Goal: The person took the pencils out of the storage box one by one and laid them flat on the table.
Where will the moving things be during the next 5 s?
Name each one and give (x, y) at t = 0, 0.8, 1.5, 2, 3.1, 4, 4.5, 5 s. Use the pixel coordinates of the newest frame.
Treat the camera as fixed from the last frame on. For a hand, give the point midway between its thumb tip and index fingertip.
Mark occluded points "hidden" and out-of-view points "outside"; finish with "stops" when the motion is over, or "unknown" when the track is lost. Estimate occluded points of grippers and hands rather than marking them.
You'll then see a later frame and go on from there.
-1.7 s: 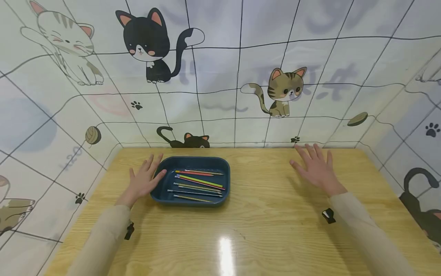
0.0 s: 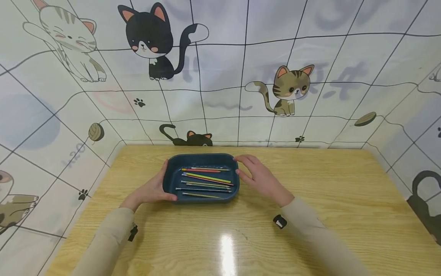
yellow pencil: (208, 186) (208, 186) (208, 186) (208, 186) (207, 182) (206, 183) (205, 182) (203, 179)
right hand: (237, 166) (213, 175) (207, 183) (205, 182) (206, 184) (204, 185) (203, 183) (202, 181)

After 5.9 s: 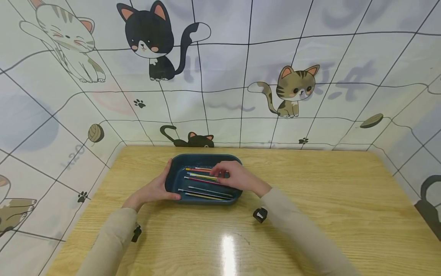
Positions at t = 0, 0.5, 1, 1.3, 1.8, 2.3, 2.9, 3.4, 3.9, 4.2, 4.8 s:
yellow pencil: (213, 177) (237, 175) (258, 173) (266, 173) (275, 174) (278, 170) stops
right hand: (216, 178) (238, 175) (259, 173) (267, 173) (275, 174) (278, 171) (278, 169) (276, 166) (276, 164) (274, 162) (251, 167)

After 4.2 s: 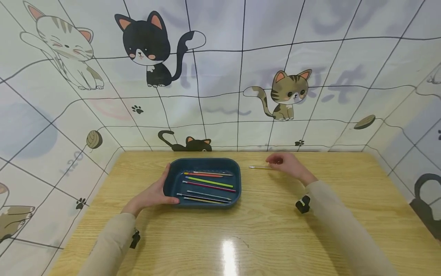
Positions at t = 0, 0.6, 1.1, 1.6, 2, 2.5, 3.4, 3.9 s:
right hand: (271, 164) (248, 169) (232, 175) (217, 182) (207, 188) stops

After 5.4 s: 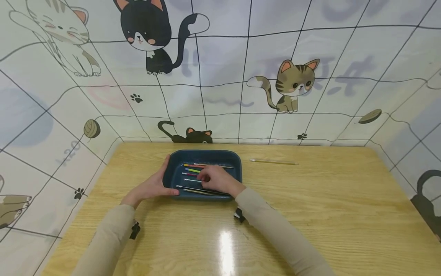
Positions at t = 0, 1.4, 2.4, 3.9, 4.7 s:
light blue pencil: (207, 183) (210, 180) (249, 172) (277, 168) (277, 167)
right hand: (202, 183) (205, 181) (246, 172) (274, 168) (274, 167)

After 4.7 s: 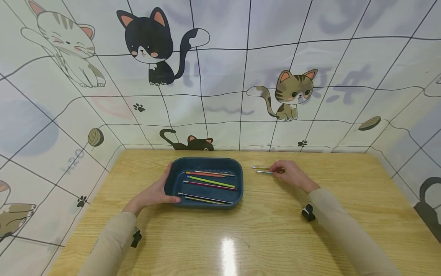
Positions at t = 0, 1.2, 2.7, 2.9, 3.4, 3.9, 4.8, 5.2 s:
right hand: (275, 174) (270, 171) (230, 178) (225, 180) (213, 186) (206, 191) (204, 197) (205, 199)

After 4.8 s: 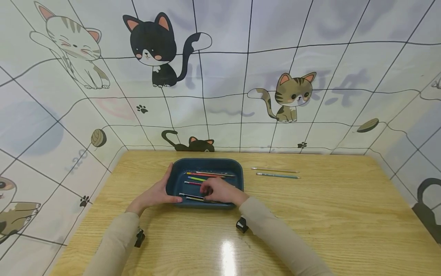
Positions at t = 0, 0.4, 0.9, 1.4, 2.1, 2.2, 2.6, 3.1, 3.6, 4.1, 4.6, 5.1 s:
dark blue pencil: (205, 199) (206, 197) (205, 197) (205, 197) (203, 192) (203, 190) (208, 182) (232, 177) (254, 184) (271, 184) (278, 183) (277, 180)
right hand: (205, 197) (206, 199) (207, 200) (207, 200) (205, 192) (204, 191) (211, 184) (236, 180) (259, 186) (275, 187) (283, 185) (282, 182)

